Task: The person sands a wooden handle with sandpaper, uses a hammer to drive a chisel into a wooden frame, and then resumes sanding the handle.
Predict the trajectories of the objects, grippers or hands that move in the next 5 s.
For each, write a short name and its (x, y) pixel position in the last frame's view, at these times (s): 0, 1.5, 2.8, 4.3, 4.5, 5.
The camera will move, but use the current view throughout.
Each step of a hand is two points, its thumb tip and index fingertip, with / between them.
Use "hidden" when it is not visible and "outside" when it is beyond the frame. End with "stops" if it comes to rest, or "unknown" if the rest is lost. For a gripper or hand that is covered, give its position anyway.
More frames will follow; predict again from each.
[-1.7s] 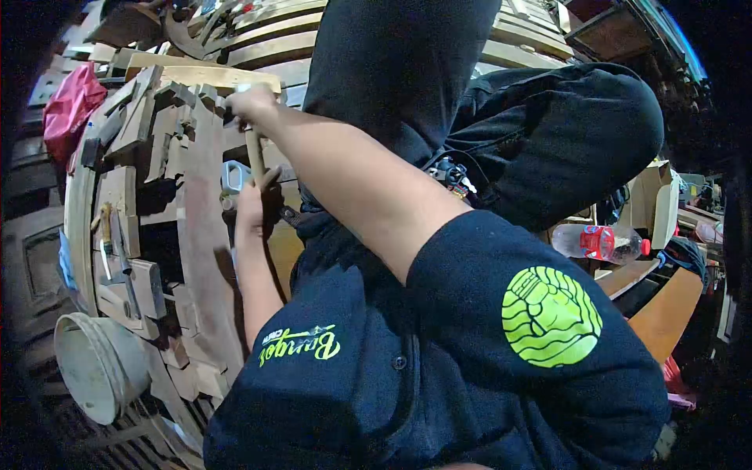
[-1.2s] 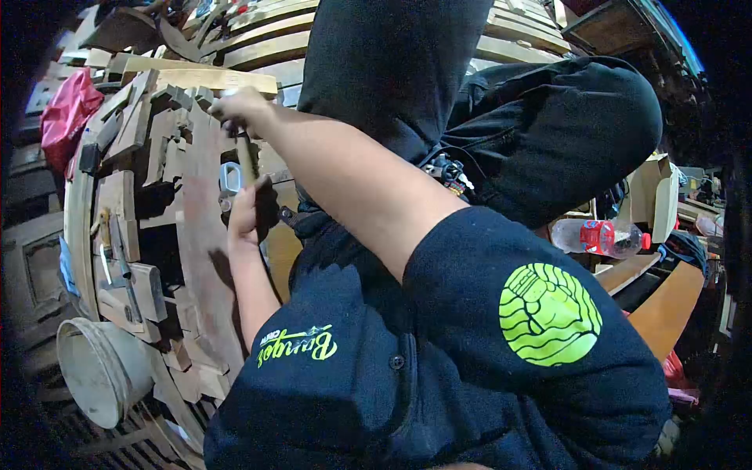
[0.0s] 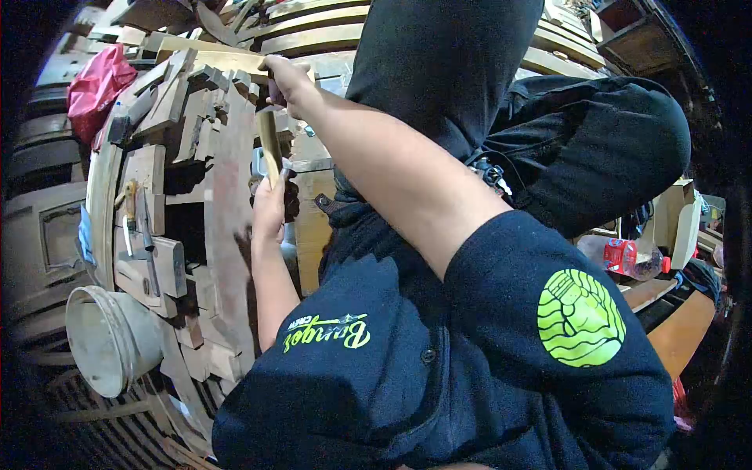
light wooden handle: (270, 148) (270, 171) (254, 173) (227, 151) (240, 134) (272, 115)
reddish sandpaper sheet: (277, 89) (294, 133) (304, 147) (265, 111) (258, 107) (256, 101)
left hand: (284, 170)/(288, 177) (282, 192)/(281, 199) (268, 197)/(267, 198) (226, 176)/(251, 166) (244, 164)/(258, 163) (286, 140)/(283, 149)
right hand: (263, 63)/(268, 73) (295, 146)/(297, 133) (304, 159)/(303, 155) (279, 83)/(282, 88) (259, 82)/(266, 95) (272, 56)/(258, 87)

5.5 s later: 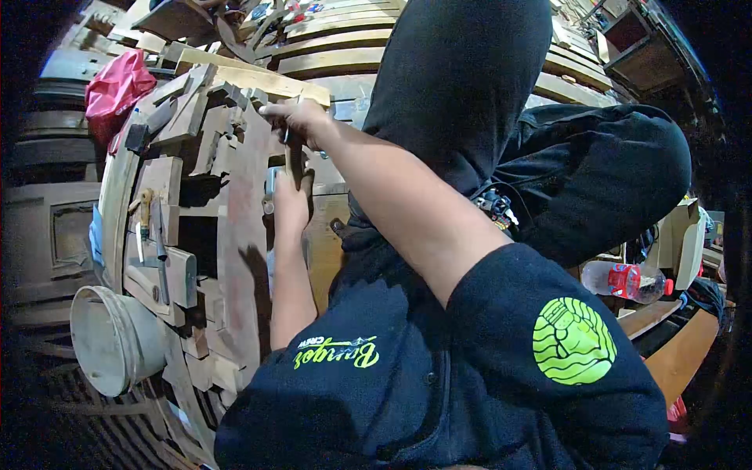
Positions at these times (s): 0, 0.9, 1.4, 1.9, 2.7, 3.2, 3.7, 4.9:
light wooden handle: (295, 155) (290, 161) (301, 152) (311, 153) (298, 162) (294, 158) (290, 166) (295, 157)
reddish sandpaper sheet: (286, 123) (288, 117) (300, 110) (306, 111) (292, 116) (290, 113) (280, 119) (300, 102)
left hand: (307, 173)/(294, 170) (297, 171)/(301, 186) (322, 161)/(315, 174) (330, 156)/(319, 167) (306, 166)/(316, 177) (299, 166)/(307, 169) (306, 167)/(311, 175) (307, 168)/(299, 173)
right hand: (263, 113)/(273, 117) (261, 115)/(267, 120) (280, 108)/(284, 113) (292, 107)/(294, 107) (274, 113)/(278, 117) (270, 114)/(276, 113) (257, 122)/(265, 123) (284, 109)/(291, 110)

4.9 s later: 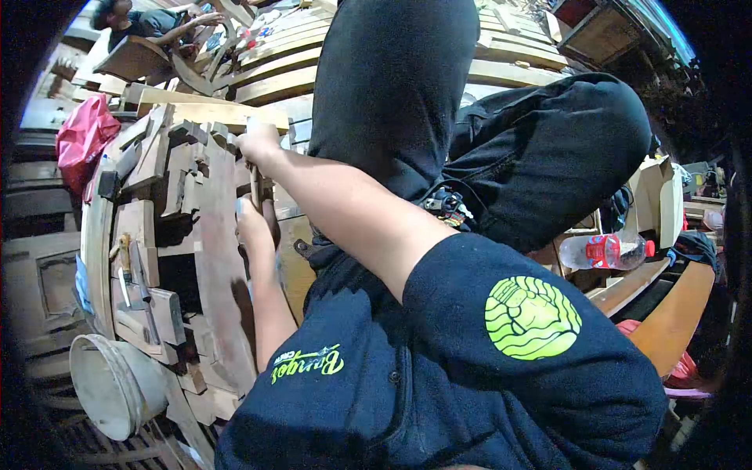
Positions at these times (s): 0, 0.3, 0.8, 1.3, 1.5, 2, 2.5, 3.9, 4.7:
light wooden handle: (255, 186) (246, 202) (255, 192) (248, 187) (238, 191) (250, 192) (250, 188) (244, 199) (243, 201)
reddish sandpaper sheet: (254, 132) (221, 149) (240, 139) (240, 128) (227, 140) (239, 140) (230, 139) (225, 136) (222, 142)
left hand: (267, 195)/(261, 201) (246, 208)/(259, 220) (272, 195)/(274, 205) (249, 194)/(245, 200) (255, 205)/(243, 210) (261, 198)/(263, 205) (266, 198)/(268, 202) (249, 196)/(242, 194) (251, 203)/(257, 199)
right hand: (239, 141)/(246, 141) (211, 167)/(213, 167) (225, 149)/(236, 149) (215, 136)/(227, 131) (200, 144)/(208, 154) (209, 144)/(220, 148) (204, 141)/(214, 144) (219, 161)/(219, 155) (213, 168)/(202, 165)

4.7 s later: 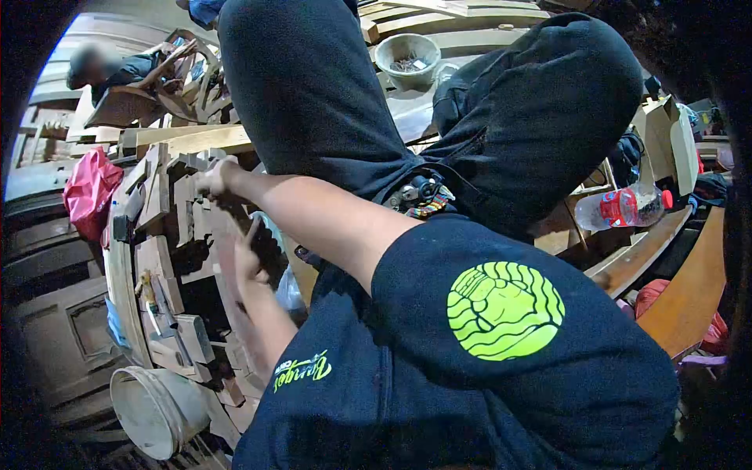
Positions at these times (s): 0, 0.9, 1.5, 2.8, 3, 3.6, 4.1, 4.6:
light wooden handle: (241, 221) (249, 214) (233, 234) (248, 211) (238, 220) (243, 221) (245, 210) (259, 227)
reddish sandpaper sheet: (214, 169) (220, 167) (236, 146) (221, 174) (218, 188) (218, 183) (225, 161) (242, 147)
left hand: (249, 221)/(255, 216) (249, 217)/(262, 212) (246, 231)/(232, 211) (264, 216)/(260, 217) (255, 219)/(259, 241) (255, 225)/(262, 239) (265, 217)/(267, 227) (274, 242)/(273, 235)
right hand: (210, 196)/(201, 194) (207, 183)/(219, 183) (220, 151)/(227, 156) (203, 166)/(210, 175) (190, 184)/(202, 189) (202, 191)/(199, 198) (205, 175)/(214, 173) (224, 147)/(248, 138)

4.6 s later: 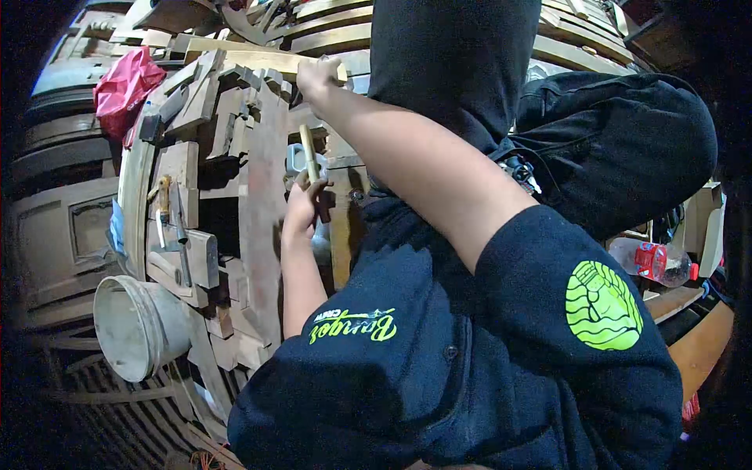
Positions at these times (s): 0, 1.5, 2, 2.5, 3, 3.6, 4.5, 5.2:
light wooden handle: (310, 157) (332, 182) (326, 173) (283, 169) (246, 186) (223, 158) (304, 136) (310, 133)
reddish sandpaper sheet: (317, 70) (350, 156) (350, 150) (326, 145) (300, 142) (306, 135) (286, 93) (299, 76)
left hand: (323, 177)/(322, 169) (335, 205)/(327, 208) (329, 200)/(327, 206) (302, 186)/(306, 193) (293, 179)/(292, 181) (261, 156)/(257, 165) (325, 146)/(331, 152) (325, 131)/(318, 141)
right hand: (298, 64)/(325, 64) (332, 124)/(330, 118) (333, 123)/(333, 116) (307, 150)/(306, 139) (271, 157)/(281, 148) (279, 130)/(288, 134) (258, 101)/(276, 98) (277, 88)/(292, 86)

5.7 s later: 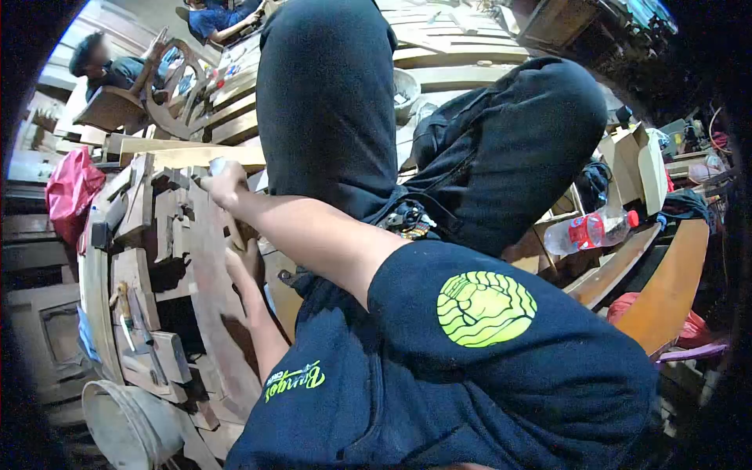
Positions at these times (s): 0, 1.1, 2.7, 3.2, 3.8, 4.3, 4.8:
light wooden handle: (234, 229) (239, 230) (222, 246) (214, 226) (197, 209) (234, 198) (233, 196)
reddish sandpaper sheet: (219, 169) (219, 173) (195, 192) (261, 153) (422, 94) (581, 68) (598, 99)
left hand: (252, 232)/(245, 240) (249, 232)/(250, 230) (230, 252)/(236, 258) (235, 244)/(236, 255) (228, 215)/(237, 219) (261, 222)/(255, 208) (260, 220)/(255, 207)
right hand: (202, 179)/(215, 178) (204, 194)/(207, 193) (186, 210)/(188, 207) outside (461, 83)/(438, 75) (621, 101)/(606, 67) (628, 120)/(612, 85)

